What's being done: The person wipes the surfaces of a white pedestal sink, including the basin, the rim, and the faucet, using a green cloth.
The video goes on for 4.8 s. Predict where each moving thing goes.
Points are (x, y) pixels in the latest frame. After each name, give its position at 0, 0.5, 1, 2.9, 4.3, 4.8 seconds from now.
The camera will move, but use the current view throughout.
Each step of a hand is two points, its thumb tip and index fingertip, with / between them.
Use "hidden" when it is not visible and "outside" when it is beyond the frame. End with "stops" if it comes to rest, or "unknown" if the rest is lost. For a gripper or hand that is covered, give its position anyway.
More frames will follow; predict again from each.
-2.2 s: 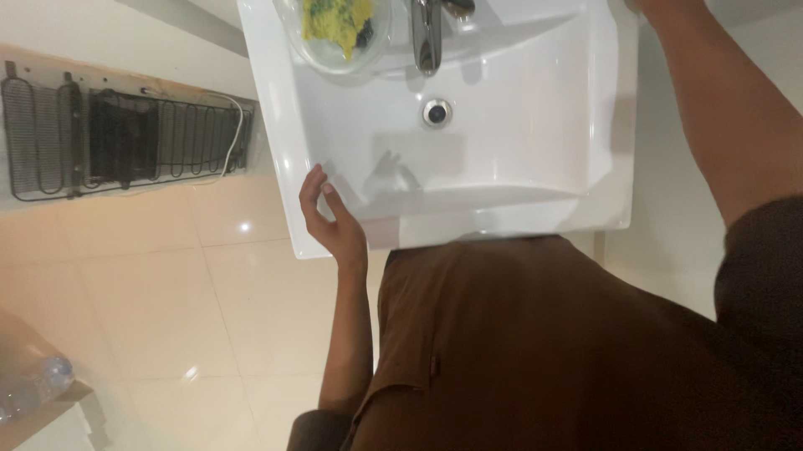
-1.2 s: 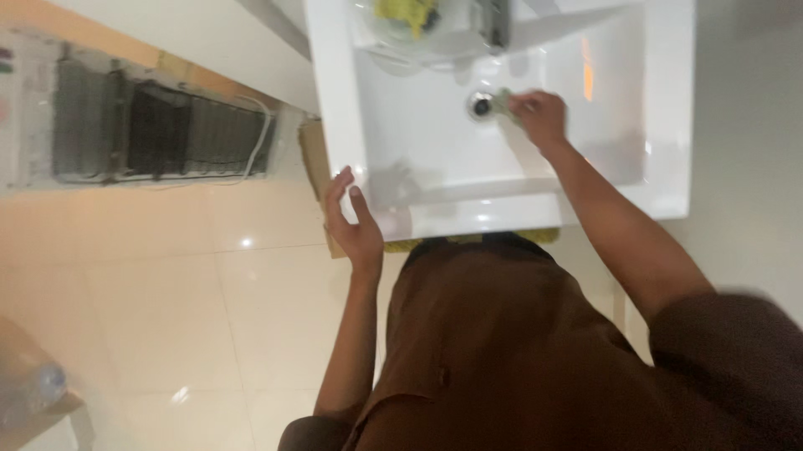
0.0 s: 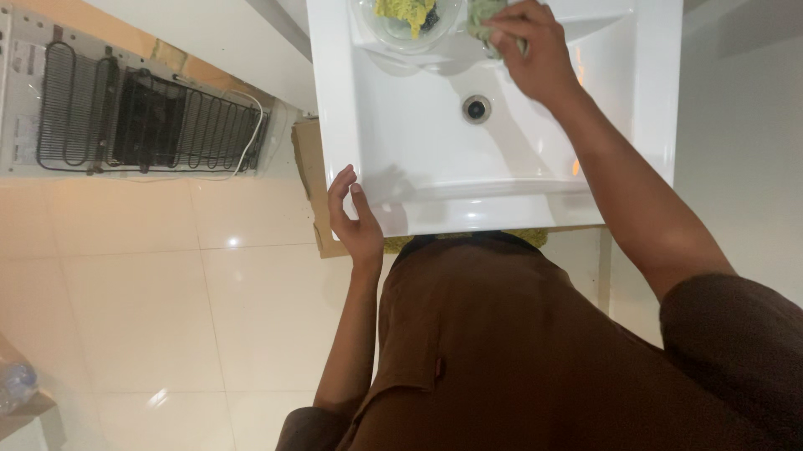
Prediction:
light green cloth: (487, 23) (476, 35) (496, 68) (581, 3) hidden hidden
left hand: (354, 187)/(353, 173) (360, 187)/(361, 173) (353, 194)/(355, 181) (355, 189)/(356, 176) (358, 161)/(361, 149) (358, 166)/(360, 152)
right hand: (497, 39)/(488, 24) (489, 50)/(483, 42) (505, 67)/(499, 57) outside outside unknown

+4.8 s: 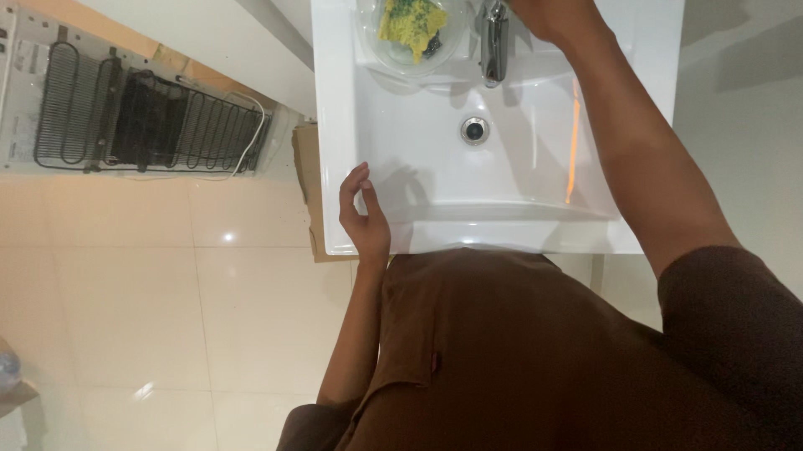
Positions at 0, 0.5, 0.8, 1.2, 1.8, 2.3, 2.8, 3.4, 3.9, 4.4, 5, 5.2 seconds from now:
light green cloth: hidden hidden (521, 35) (503, 47) (508, 79) (504, 65) (498, 44) (543, 17) (558, 4) (594, 59) (636, 123) (633, 171)
left hand: (364, 183)/(368, 169) (358, 184)/(360, 171) (359, 188)/(361, 177) (377, 195)/(381, 183) (378, 203)/(382, 193) (380, 182)/(385, 169) (380, 168)/(385, 156) (383, 158)/(388, 147) (377, 152)/(382, 140) (370, 166)/(375, 155) (377, 172)/(382, 161) (380, 176)/(385, 165)

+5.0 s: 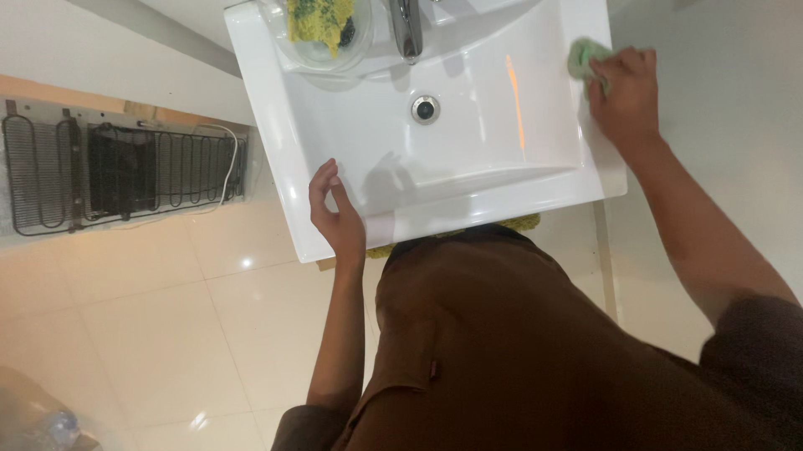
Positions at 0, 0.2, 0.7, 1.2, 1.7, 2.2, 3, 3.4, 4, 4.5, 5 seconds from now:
light green cloth: (587, 60) (596, 110) (577, 181) (517, 211) (433, 229) (326, 239) (223, 59) (220, 34) (251, 140) (276, 230) (316, 226)
left hand: (333, 180)/(337, 168) (338, 183)/(341, 171) (345, 200)/(349, 190) (343, 236)/(324, 223) (274, 263)/(263, 251) (230, 249)/(223, 237) (187, 214)/(189, 200) (188, 210)/(190, 197) (199, 212)/(202, 197) (216, 213)/(218, 198) (270, 204)/(270, 185)
right hand: (599, 85)/(593, 72) (600, 133)/(602, 121) (584, 202)/(578, 186) (537, 223)/(521, 215) (454, 242)/(436, 234) (345, 252)/(329, 246) (242, 79)/(226, 69) (240, 58)/(225, 45) (267, 159)/(258, 147) (293, 242)/(282, 234) (333, 234)/(327, 229)

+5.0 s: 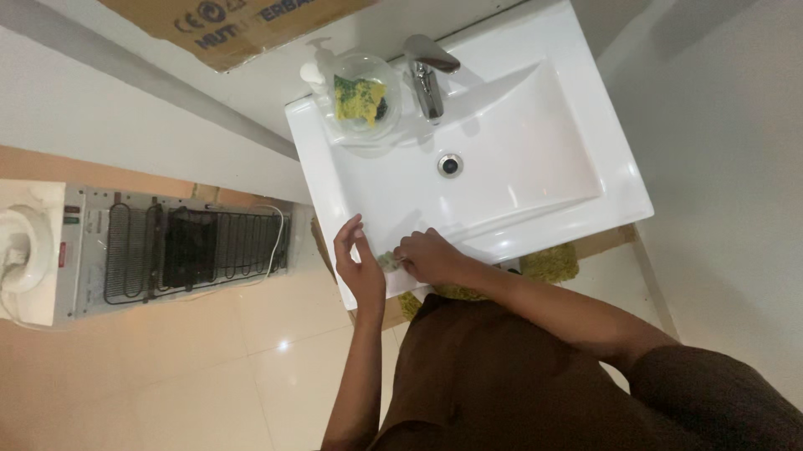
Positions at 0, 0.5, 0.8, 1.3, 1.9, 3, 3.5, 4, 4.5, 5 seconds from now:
light green cloth: (389, 261) (474, 223) (526, 205) (562, 197) (536, 201) (400, 231) (362, 174) (351, 165) (406, 147) (503, 111)
left hand: (359, 234)/(358, 218) (409, 217)/(408, 203) (422, 215)/(420, 200) (423, 219)/(422, 205) (397, 216)/(397, 203) (318, 248)/(313, 236) (300, 229)/(298, 217) (301, 221)/(301, 209) (322, 209)/(321, 197) (344, 207)/(341, 195)
right hand: (405, 266)/(399, 262) (482, 226)/(489, 225) (534, 207)/(543, 206) (575, 197)/(576, 200) (547, 196)/(539, 197) (402, 237)/(406, 231) (368, 179)/(370, 176) (363, 179)/(352, 162) (424, 157)/(410, 148) (519, 121)/(509, 115)

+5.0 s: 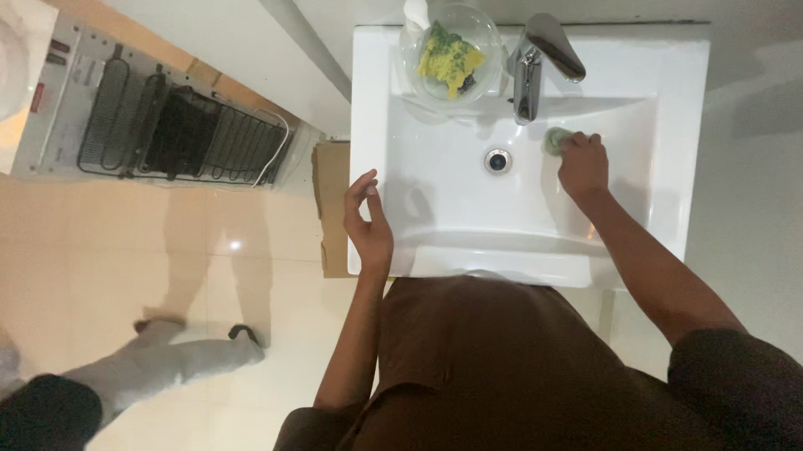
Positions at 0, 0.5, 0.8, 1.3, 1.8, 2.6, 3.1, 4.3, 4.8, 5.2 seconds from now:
light green cloth: (557, 142) (567, 189) (538, 210) (452, 207) (437, 216) (583, 218) (475, 219) (558, 221) (524, 211) (445, 216)
left hand: (370, 190)/(372, 175) (378, 204)/(379, 190) (386, 212)/(387, 198) (375, 232)/(376, 218) (365, 228)/(368, 214) (379, 214)/(383, 202) (387, 220)/(392, 210) (384, 216)/(390, 207) (373, 217)/(378, 206) (345, 217)/(350, 206)
right hand: (568, 160)/(561, 148) (577, 200)/(585, 188) (545, 211)/(555, 209) (462, 214)/(464, 210) (441, 222)/(440, 215) (585, 221)/(592, 221) (486, 224)/(482, 217) (562, 223)/(566, 224) (526, 213)/(541, 211) (448, 217)/(458, 218)

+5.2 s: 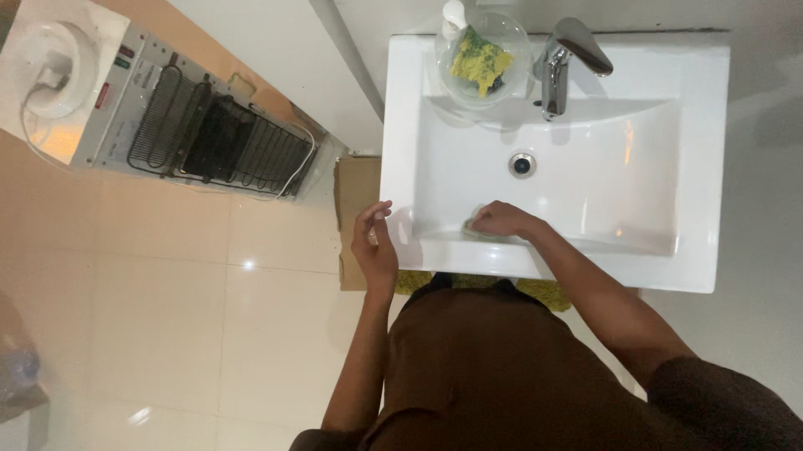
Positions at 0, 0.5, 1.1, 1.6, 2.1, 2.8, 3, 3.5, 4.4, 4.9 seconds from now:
light green cloth: (472, 227) (452, 234) (467, 221) (472, 196) (468, 199) (569, 205) (554, 206) (531, 222) (398, 138) (396, 138)
left hand: (380, 213)/(385, 204) (370, 206)/(377, 197) (404, 211)/(408, 202) (411, 234)/(416, 224) (403, 233)/(408, 223) (464, 223)/(425, 188) (476, 232)/(450, 197) (511, 220)/(510, 212) (393, 124)/(394, 107) (431, 136)/(420, 118)
right hand: (476, 227)/(484, 230) (452, 249)/(451, 233) (480, 217)/(479, 218) (488, 212)/(486, 210) (467, 198)/(476, 194) (580, 188)/(571, 181) (581, 191)/(573, 186) (549, 210)/(547, 193) (569, 195)/(561, 191) (588, 197)/(580, 195)

